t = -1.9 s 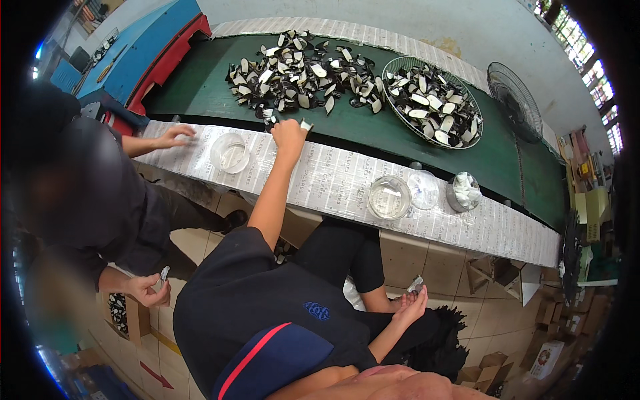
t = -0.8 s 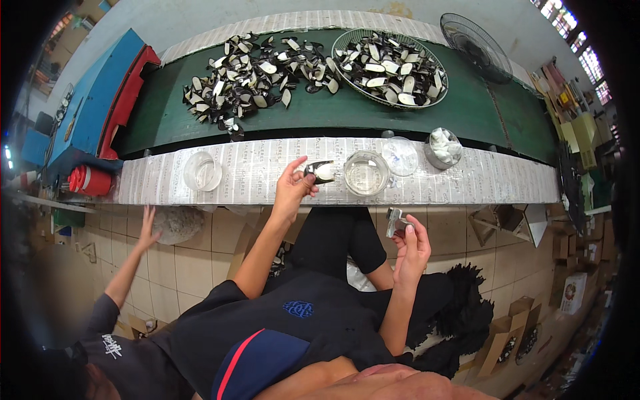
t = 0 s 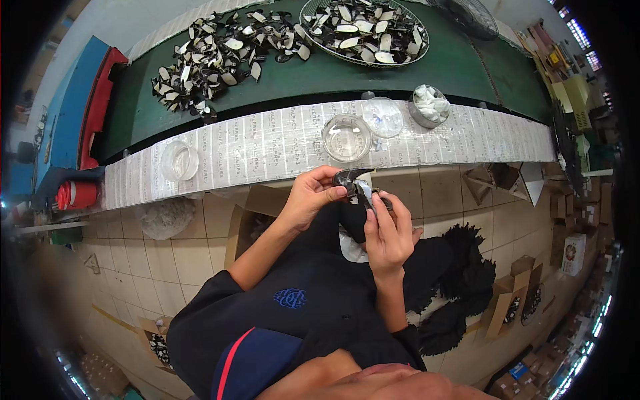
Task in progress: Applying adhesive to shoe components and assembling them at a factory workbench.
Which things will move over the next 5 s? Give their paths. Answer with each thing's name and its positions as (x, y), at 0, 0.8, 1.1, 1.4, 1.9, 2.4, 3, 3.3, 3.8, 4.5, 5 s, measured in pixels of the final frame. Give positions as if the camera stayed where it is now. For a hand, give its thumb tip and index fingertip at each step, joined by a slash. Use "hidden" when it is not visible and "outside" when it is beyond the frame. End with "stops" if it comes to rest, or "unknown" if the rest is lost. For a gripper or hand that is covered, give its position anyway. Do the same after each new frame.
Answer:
small gray metal applicator tool: (368, 194) (367, 201) (371, 208) (374, 195) (377, 191) (390, 192) (386, 196) (373, 199) (376, 199) (388, 197) (377, 199)
right hand: (371, 210)/(376, 196) (372, 217)/(375, 202) (378, 221)/(383, 207) (380, 208)/(382, 193) (382, 205)/(385, 190) (397, 205)/(403, 191) (394, 208)/(399, 193) (382, 208)/(386, 193) (381, 209)/(386, 195) (396, 208)/(401, 194) (381, 209)/(387, 194)

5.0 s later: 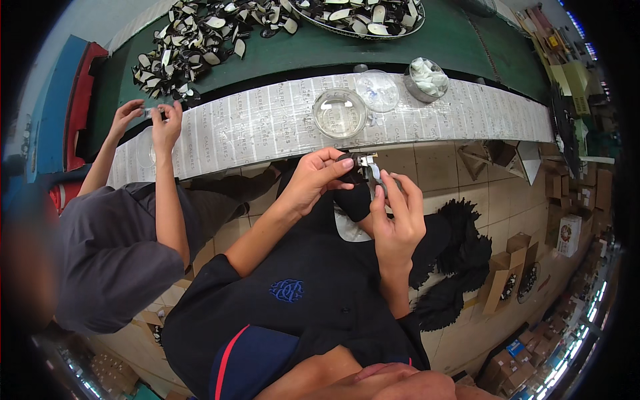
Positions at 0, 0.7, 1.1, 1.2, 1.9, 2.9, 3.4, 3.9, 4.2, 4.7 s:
black and white shoe heel piece: (357, 166) (361, 168) (370, 180) (375, 187) (409, 211) (446, 219) (435, 245) (432, 247) (432, 247) (424, 210)
small gray metal applicator tool: (375, 179) (420, 178) (412, 190) (406, 191) (397, 195) (395, 197) (395, 198) (393, 200) (393, 199) hidden
left hand: (346, 161)/(348, 162) (343, 159)/(349, 164) (350, 170)/(360, 170) (354, 178)/(364, 175) (392, 206)/(397, 194) (432, 221)/(440, 196) (420, 237)/(432, 225) (414, 246)/(428, 229) (417, 247)/(432, 229) (416, 194)/(423, 191)
right hand: (380, 189)/(386, 174) (433, 185)/(437, 174) (421, 195)/(418, 187) (414, 196)/(411, 189) (404, 201)/(401, 197) (396, 202)/(398, 199) (397, 202)/(405, 198) (398, 201)/(405, 197) (396, 202)/(405, 198) (396, 198)/(401, 193)

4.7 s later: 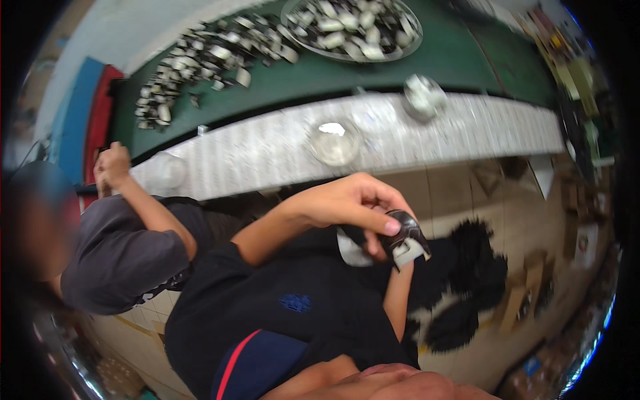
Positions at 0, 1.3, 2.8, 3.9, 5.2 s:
black and white shoe heel piece: (243, 77) (270, 93) (352, 191) (354, 205) (356, 212)
small gray metal applicator tool: hidden (418, 214) (380, 217) (367, 214) (371, 217)
left hand: (394, 222)/(407, 218) (272, 101)/(266, 96) (340, 195)/(352, 184) (350, 209)/(355, 206) (353, 215)/(357, 211)
right hand: (402, 220)/(408, 215) (424, 221)/(419, 216) (391, 224)/(396, 210) (366, 228)/(369, 215) (371, 229)/(374, 216)

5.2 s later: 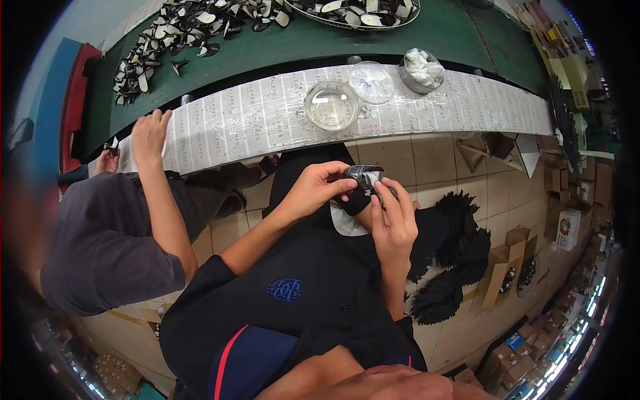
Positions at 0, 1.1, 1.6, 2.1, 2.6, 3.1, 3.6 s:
small gray metal applicator tool: (376, 184) (376, 187) (381, 186) (393, 187) (409, 201) (392, 206) (405, 205)
right hand: (376, 197)/(380, 182) (376, 196)/(385, 182) (382, 196)/(390, 182) (394, 197)/(404, 184) (411, 210)/(423, 197) (391, 215)/(405, 201) (404, 213)/(418, 201)

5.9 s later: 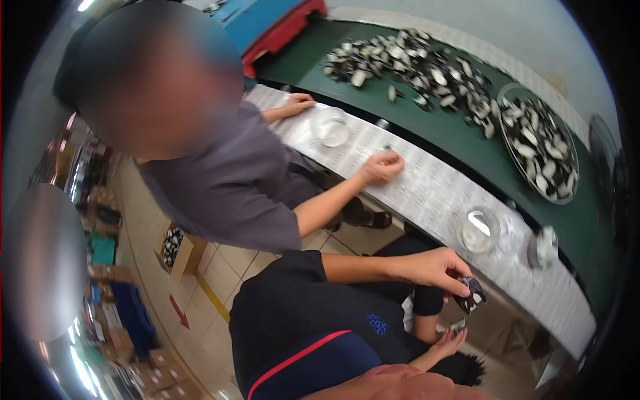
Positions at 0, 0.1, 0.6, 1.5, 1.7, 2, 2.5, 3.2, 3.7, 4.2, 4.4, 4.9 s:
black and white shoe heel piece: (470, 294) (466, 281) (461, 298) (456, 305) (457, 250) (440, 189) stops
small gray metal applicator tool: (457, 327) (457, 328) (460, 326) (470, 319) (469, 312) (492, 297) (508, 296) (505, 293) (504, 291) (516, 298) (500, 299) (456, 310)
left hand: (466, 295)/(469, 294) (463, 281)/(466, 282) (452, 290)/(457, 289) (448, 297)/(454, 297) (444, 247)/(443, 249) (432, 185)/(427, 170) (498, 285)/(525, 268) (496, 287)/(517, 272) (496, 287)/(515, 273) (496, 300)/(520, 275) (473, 278)/(491, 254) (418, 192)/(415, 193)
right hand: (463, 333)/(464, 329) (464, 333)/(464, 328) (482, 313)/(478, 309) (471, 310)/(469, 312) (482, 309)/(479, 300) (498, 310)/(503, 298) (515, 314)/(522, 300) (514, 308)/(521, 296) (513, 308)/(519, 295) (520, 316)/(527, 300) (504, 313)/(508, 301) (460, 319)/(462, 313)

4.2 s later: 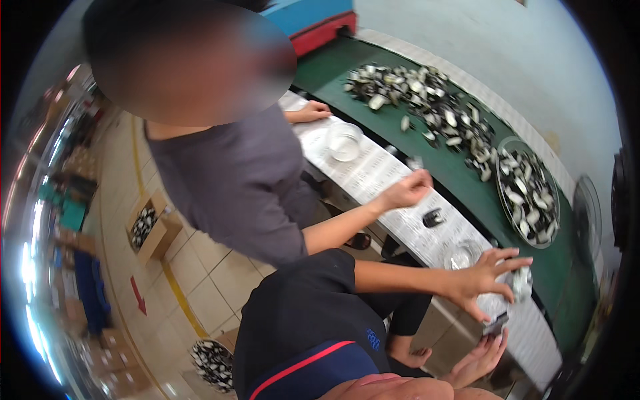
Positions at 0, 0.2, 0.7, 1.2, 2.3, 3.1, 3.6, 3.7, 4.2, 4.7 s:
black and white shoe heel piece: (433, 218) (433, 218) (433, 218) (433, 218) (434, 217) (536, 182) hidden hidden hidden hidden
small gray metal applicator tool: (495, 324) (477, 326) (430, 334) (427, 329) (422, 324) (421, 322) (453, 330) (473, 328) (490, 321) (487, 294)
left hand: (481, 322)/(504, 301) (461, 302)/(480, 282) (416, 218)/(412, 220) (421, 211)/(415, 217) (427, 218)/(427, 201) (531, 187)/(530, 176) (449, 231)/(449, 227) (458, 260)/(466, 250) (480, 313)/(491, 303) (473, 278)/(481, 272)
right hand: (498, 339)/(504, 327) (481, 338)/(484, 328) (434, 343)/(436, 338) (430, 337)/(431, 330) (425, 332)/(426, 327) (424, 331)/(425, 325) (455, 341)/(459, 335) (471, 343)/(477, 337) (490, 337)/(499, 331) (490, 309)/(499, 301)

